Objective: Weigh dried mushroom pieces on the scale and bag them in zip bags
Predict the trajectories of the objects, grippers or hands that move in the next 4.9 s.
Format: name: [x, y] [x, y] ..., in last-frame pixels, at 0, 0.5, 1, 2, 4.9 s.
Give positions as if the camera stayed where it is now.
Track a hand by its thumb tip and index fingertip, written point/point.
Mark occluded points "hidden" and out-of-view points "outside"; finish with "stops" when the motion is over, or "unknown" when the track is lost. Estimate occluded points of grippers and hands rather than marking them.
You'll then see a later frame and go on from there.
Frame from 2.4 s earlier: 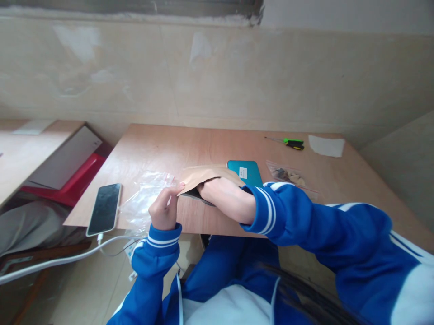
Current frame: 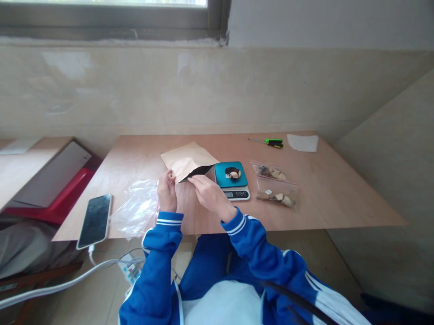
left hand: [172, 179]/[174, 177] [175, 186]/[178, 182] [176, 185]/[179, 184] [174, 183]/[174, 173] [187, 182]/[188, 176]
right hand: [197, 186]/[187, 182] [181, 175]/[179, 172] unknown

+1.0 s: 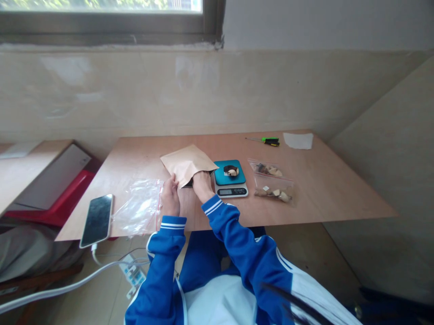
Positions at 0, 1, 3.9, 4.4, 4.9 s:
brown dried mushroom piece: hidden hidden hidden [204, 188] [244, 180]
left hand: [177, 184]/[179, 183] [175, 182]/[175, 172] [187, 180]/[188, 174] stops

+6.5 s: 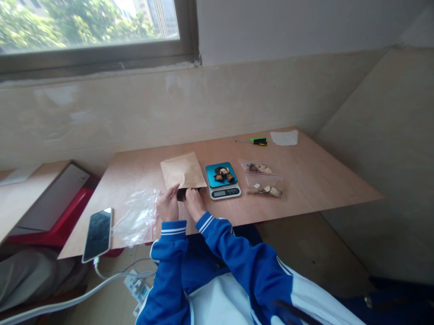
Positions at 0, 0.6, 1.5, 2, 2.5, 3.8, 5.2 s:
clear zip bag with red seal: hidden hidden hidden hidden [144, 214] [198, 193] [198, 203]
dark dried mushroom piece: hidden [189, 200] [217, 182] stops
left hand: [176, 190]/[177, 185] [173, 189]/[175, 184] [172, 193]/[174, 189] [160, 201]/[162, 193] [155, 215]/[155, 215] [189, 194]/[188, 183] [196, 201]/[194, 204]

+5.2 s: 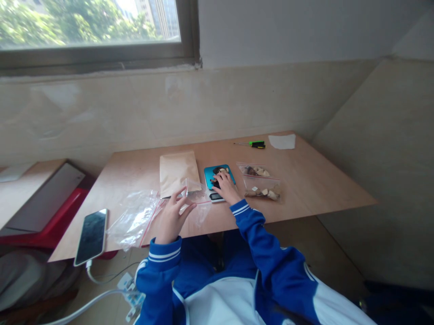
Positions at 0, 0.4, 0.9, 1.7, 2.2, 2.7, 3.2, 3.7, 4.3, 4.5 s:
handful of dried mushroom pieces: [221, 173] [221, 174] [219, 177] [222, 174] [224, 173] [197, 197] [197, 194] [197, 198] stops
right hand: [213, 187]/[211, 178] [214, 186]/[212, 181] [214, 182]/[213, 177] [222, 180]/[222, 169] [221, 177]/[221, 168] [198, 188]/[196, 181] [216, 169]/[210, 164] [216, 175]/[216, 169] [205, 172]/[208, 169] [196, 176]/[195, 174]

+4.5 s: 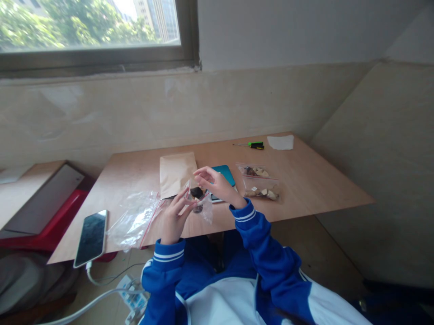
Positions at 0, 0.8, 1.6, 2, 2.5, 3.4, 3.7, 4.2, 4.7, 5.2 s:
clear zip bag with red seal: [199, 200] [197, 195] [194, 189] [196, 189] [197, 201] [207, 196] [204, 199] [205, 204] [205, 204] [201, 202]
handful of dried mushroom pieces: [197, 198] [197, 193] [194, 190] [196, 195] [199, 206] [207, 198] [203, 201] [206, 207] [207, 207] [203, 206]
left hand: [195, 205]/[195, 205] [196, 206]/[198, 205] [191, 200]/[191, 193] [177, 197]/[167, 183] [169, 195]/[170, 197] [180, 192]/[179, 194] [186, 194]/[186, 196] [198, 197]/[197, 196] [202, 199]/[201, 198] [194, 197]/[193, 195]
right hand: [196, 176]/[195, 175] [197, 192]/[200, 196] [196, 196]/[196, 175] [211, 186]/[197, 181] [215, 185]/[209, 188] [230, 183]/[230, 189] [223, 184]/[222, 177] [206, 194]/[206, 196] [206, 193]/[205, 198] [202, 197]/[201, 198]

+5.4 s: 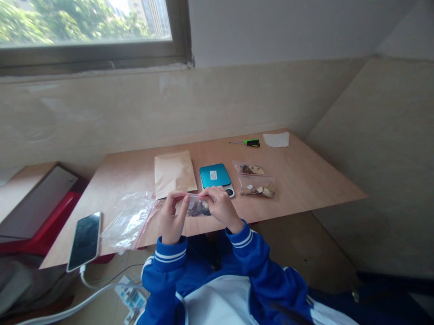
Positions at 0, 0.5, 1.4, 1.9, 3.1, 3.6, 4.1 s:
clear zip bag with red seal: [197, 205] [196, 207] [195, 203] [196, 205] [192, 209] [195, 206] [230, 195]
handful of dried mushroom pieces: [198, 208] [197, 210] [196, 207] [199, 209] [194, 211] [195, 209] [234, 200]
left hand: [187, 199]/[187, 196] [192, 200]/[191, 199] [189, 197]/[189, 198] [194, 201]/[193, 197] [182, 199]/[182, 199] [175, 198]/[180, 200] [189, 196]/[196, 197]
right hand: [203, 194]/[198, 200] [198, 198]/[196, 200] [196, 198]/[195, 198] [200, 196]/[197, 200] [203, 197]/[203, 201] [216, 195]/[212, 198] [247, 179]/[246, 182]

